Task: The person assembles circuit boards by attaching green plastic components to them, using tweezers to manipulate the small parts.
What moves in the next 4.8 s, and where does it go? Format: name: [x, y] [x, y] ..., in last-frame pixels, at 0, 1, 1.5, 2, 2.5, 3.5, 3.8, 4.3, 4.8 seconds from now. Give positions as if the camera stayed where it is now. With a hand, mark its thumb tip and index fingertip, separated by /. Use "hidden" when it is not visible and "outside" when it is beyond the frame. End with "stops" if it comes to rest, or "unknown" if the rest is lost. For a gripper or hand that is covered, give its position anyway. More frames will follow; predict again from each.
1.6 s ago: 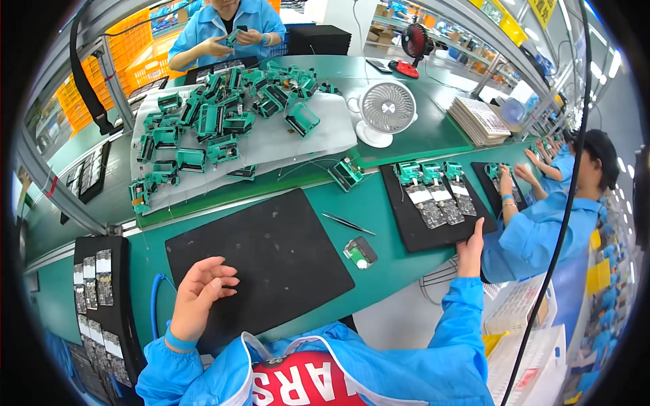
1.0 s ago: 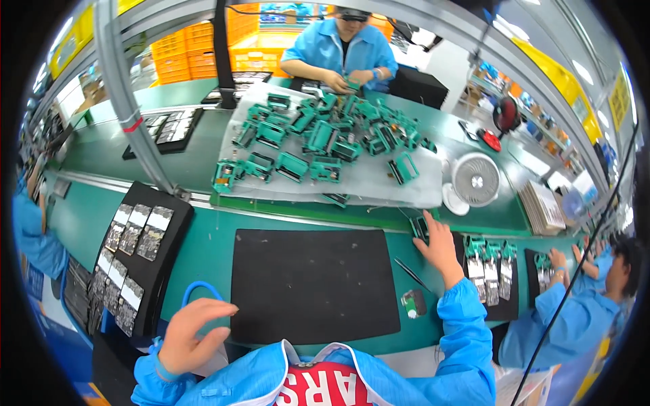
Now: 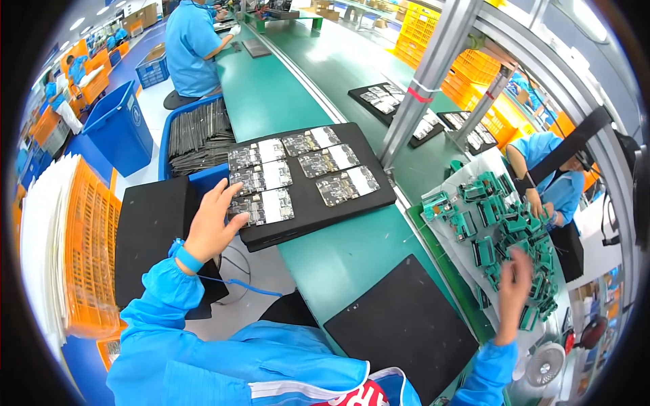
circuit board with white label: [262, 208] [260, 248] [411, 360] [420, 375] stops
circuit board with white label: [328, 160] [381, 199] [439, 388] [439, 395] [435, 389] [451, 399] stops
circuit board with white label: [347, 186] [389, 236] outside stops
metal tweezers: [454, 386] [454, 386] [454, 386] [454, 386] [474, 405] [456, 402] [450, 393] [437, 386] [445, 387]
left hand: [243, 217]/[237, 185] [257, 273]/[249, 229] [394, 378]/[414, 343] [405, 395]/[430, 378] outside outside outside/[437, 404] unknown
right hand: [508, 267]/[512, 252] [419, 198]/[427, 194] [459, 376]/[465, 368] outside outside outside/[463, 404] [451, 402]/[458, 401] [439, 394]/[447, 389] [447, 392]/[455, 389]

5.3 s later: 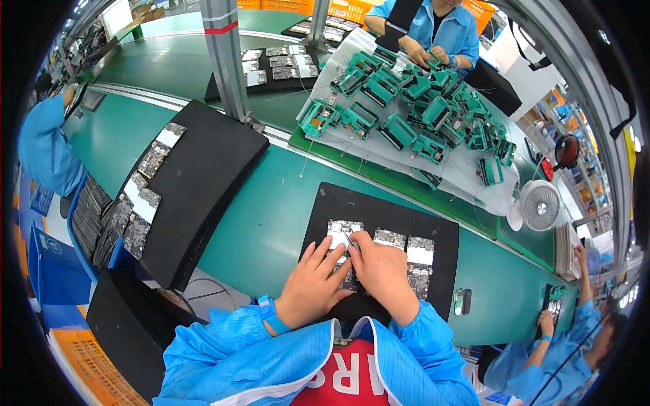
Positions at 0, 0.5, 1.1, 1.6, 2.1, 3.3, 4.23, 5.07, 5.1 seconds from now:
metal tweezers: [352, 244] [361, 240] hidden hidden hidden hidden [471, 254] stops
small black tool with green and white tag: [462, 301] [462, 301] hidden hidden hidden hidden [454, 264] [408, 290] [408, 289]
green plastic housing: [317, 118] [317, 118] [319, 111] [306, 105] [344, 182] [332, 188] stops
green plastic housing: [397, 132] [397, 132] [397, 132] [401, 138] [395, 213] hidden [391, 196] stops
green plastic housing: [428, 148] [428, 148] [428, 148] [428, 148] [428, 148] [427, 214] [443, 211] [427, 218] [427, 218]
left hand: [347, 293]/[351, 261] [352, 290]/[354, 260] [324, 132]/[324, 103] [315, 124]/[298, 77] [334, 201]/[356, 156] [404, 200]/[419, 177] [436, 228]/[444, 194] [417, 237]/[430, 202] [417, 238]/[429, 202]
right hand: [350, 249]/[354, 240] [362, 249]/[361, 235] [450, 209]/[450, 194] [407, 154]/[408, 142] [378, 187]/[387, 194] [427, 228]/[435, 208] [448, 264]/[448, 258] [404, 294]/[410, 283] [404, 293]/[410, 283]

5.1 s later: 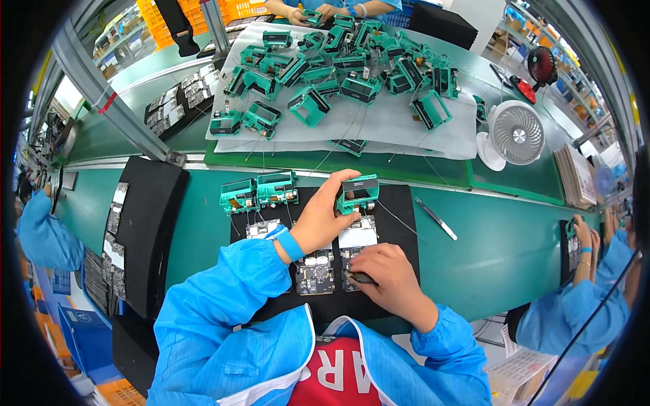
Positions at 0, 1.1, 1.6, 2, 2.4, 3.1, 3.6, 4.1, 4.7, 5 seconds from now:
circuit board with white label: [315, 262] [315, 262] [315, 262] [315, 262] [315, 262] [315, 262] [308, 255] [305, 258] [277, 254] [277, 254]
small black tool with green and white tag: [362, 277] [386, 234] [359, 224] [373, 227] [400, 253] [323, 250] [329, 275] [326, 275] [320, 243] [316, 228]
green plastic housing: [276, 189] [276, 189] [276, 189] [276, 189] [276, 189] [309, 188] [305, 196] [309, 200] [314, 199] [319, 197]
green plastic housing: [357, 193] [364, 198] [364, 197] [373, 198] [365, 198] stops
left hand: [357, 217]/[356, 174] [358, 215]/[366, 178] [353, 212]/[364, 176] [363, 217]/[371, 179] [304, 182]/[303, 164] [320, 206]/[313, 166] [312, 215]/[308, 175] [315, 220]/[312, 177] [312, 217]/[315, 178] [305, 222]/[318, 180]
right hand: [356, 283]/[356, 271] [377, 241]/[378, 228] [370, 228]/[366, 223] [379, 234]/[374, 223] [398, 255]/[399, 248] [324, 256]/[329, 240] [329, 281]/[328, 270] [329, 280]/[326, 269] [329, 233]/[323, 224] [331, 232]/[324, 223]

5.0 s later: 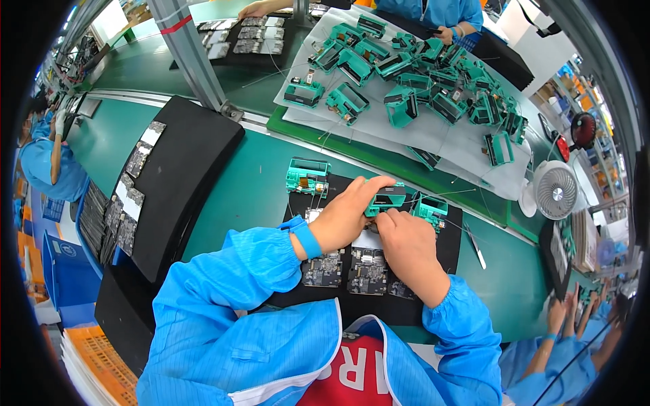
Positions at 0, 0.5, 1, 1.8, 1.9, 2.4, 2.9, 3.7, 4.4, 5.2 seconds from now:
black foam mat: [366, 252] [366, 252] [366, 252] [366, 252] [366, 252] [366, 252] [366, 252] [366, 252] [370, 260] [471, 285]
circuit board with white label: [323, 254] [323, 254] [323, 254] [324, 249] [324, 250] [325, 250] [322, 250] [322, 250] [314, 253] [439, 280]
circuit board with white label: [369, 259] [369, 259] [369, 259] [369, 259] [369, 259] [369, 259] [369, 259] [369, 259] [373, 261] [487, 287]
circuit board with white label: [405, 272] [405, 272] [405, 272] [405, 272] [405, 272] [405, 272] [405, 272] [405, 272] [414, 268] [513, 295]
small black tool with green and white tag: [373, 227] [376, 228] [310, 276] [332, 276] [332, 276] [333, 275] [326, 220] [402, 241] [481, 276] [481, 276]
green plastic housing: [307, 177] [307, 177] [326, 180] [333, 185] [333, 186] [337, 191] [334, 189] [327, 186] [312, 193] [442, 210]
green plastic housing: [386, 199] [368, 191] [368, 191] [368, 191] [368, 191] [368, 191] [368, 191] [368, 191] [364, 198] [491, 219]
green plastic housing: [431, 211] [431, 211] [431, 211] [431, 211] [431, 211] [431, 211] [431, 211] [431, 211] [423, 214] [530, 246]
left hand: [361, 219]/[389, 182] [302, 165]/[293, 134] [326, 199]/[322, 159] [333, 207]/[335, 159] [333, 209]/[336, 160] [330, 213]/[339, 165] [325, 206]/[337, 158] [321, 208]/[322, 159] [274, 185]/[275, 164] [417, 212]/[421, 180]
right hand: [385, 235]/[382, 224] [381, 230]/[380, 219] [314, 280]/[311, 268] [339, 286]/[333, 268] [340, 285]/[334, 268] [339, 284]/[333, 267] [338, 224]/[337, 215] [398, 249]/[405, 229] [442, 298]/[453, 275] [469, 323]/[466, 306]

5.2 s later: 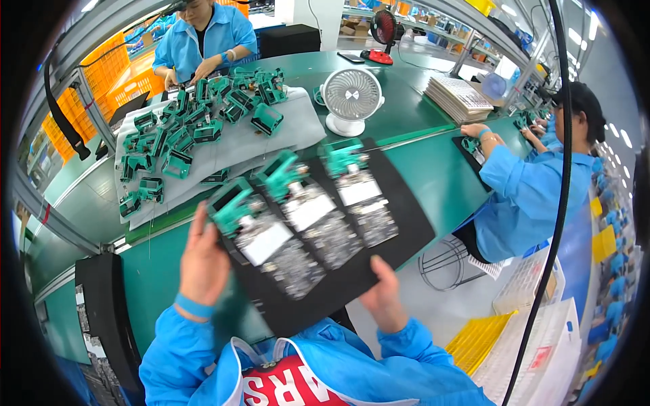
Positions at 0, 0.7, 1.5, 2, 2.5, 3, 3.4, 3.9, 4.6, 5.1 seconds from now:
black foam mat: [320, 233] [411, 191] stops
black foam mat: [102, 315] [102, 315] [102, 315] [103, 333] [182, 305] [217, 273] [223, 267] stops
circuit board with white label: [281, 254] [398, 197] stops
circuit board with white label: [323, 224] [421, 188] stops
circuit board with white label: [366, 206] [441, 182] stops
circuit board with white label: [94, 359] [94, 359] [94, 359] [92, 361] [130, 293] [170, 248] [164, 271] [194, 293] [197, 288] [197, 288]
circuit board with white label: [106, 363] [106, 363] [106, 363] [106, 371] [148, 320] [183, 278] [192, 287] [222, 288] [223, 276] [210, 275]
circuit board with white label: [82, 310] [82, 310] [82, 310] [81, 315] [166, 266] [216, 226] [226, 235] [245, 264] [240, 260] [240, 260]
metal tweezers: [297, 204] [297, 204] [297, 204] [297, 204] [297, 204] [297, 204] [297, 204] [297, 204] [290, 204] [252, 246]
green plastic housing: [234, 206] [374, 167] stops
green plastic housing: [280, 175] [401, 158] stops
green plastic housing: [343, 157] [432, 154] stops
left hand: [210, 224]/[208, 200] [250, 278]/[257, 259] [140, 380]/[126, 385] [142, 402]/[123, 396] [168, 371]/[155, 355] [185, 270]/[174, 242] [185, 284]/[169, 267] [222, 322]/[199, 292] [258, 310]/[238, 274] [282, 303]/[272, 272]
right hand: [374, 258]/[358, 248] [466, 203]/[467, 203] [134, 264]/[126, 257] [113, 272]/[115, 267] [286, 299]/[283, 280] [252, 251]/[244, 230] [257, 274]/[245, 251] [275, 281]/[267, 269] [291, 211]/[298, 204] [262, 254]/[263, 247]

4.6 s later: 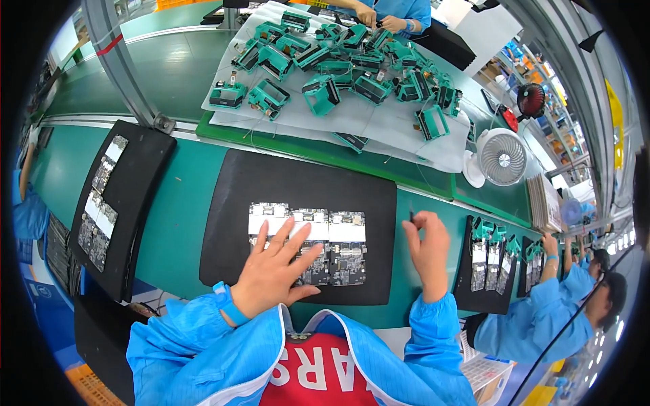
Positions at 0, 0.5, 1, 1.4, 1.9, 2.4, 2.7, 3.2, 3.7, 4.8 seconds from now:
metal tweezers: [412, 218] [354, 233] [360, 236] [315, 232] [322, 233] [277, 225] [274, 223] [411, 210] hidden hidden
green plastic housing: [227, 94] [227, 94] [227, 94] [227, 94] [227, 94] [227, 94] [227, 94] [227, 94] [236, 96] [247, 166]
green plastic housing: [268, 97] [268, 97] [268, 97] [268, 97] [268, 97] [268, 97] [268, 97] [268, 97] [269, 101] [279, 167]
green plastic housing: [247, 55] [247, 55] [247, 55] [247, 55] [247, 55] [247, 55] [247, 55] [247, 55] [247, 55] [211, 114]
left hand: [313, 291]/[320, 248] [338, 295]/[350, 263] [336, 297]/[353, 262] [312, 290]/[321, 256] [315, 288]/[321, 252] [290, 281]/[285, 248] [288, 281]/[284, 247] [253, 192]/[249, 159] [249, 109]/[235, 105] [222, 136]/[213, 116]
right hand: [404, 222]/[415, 221] [354, 243]/[361, 237] [361, 244]/[364, 236] [319, 238]/[323, 232] [325, 240]/[328, 231] [281, 233]/[287, 225] [286, 234]/[279, 222] [411, 217]/[414, 207] [282, 123]/[290, 97] [329, 188]/[317, 160]

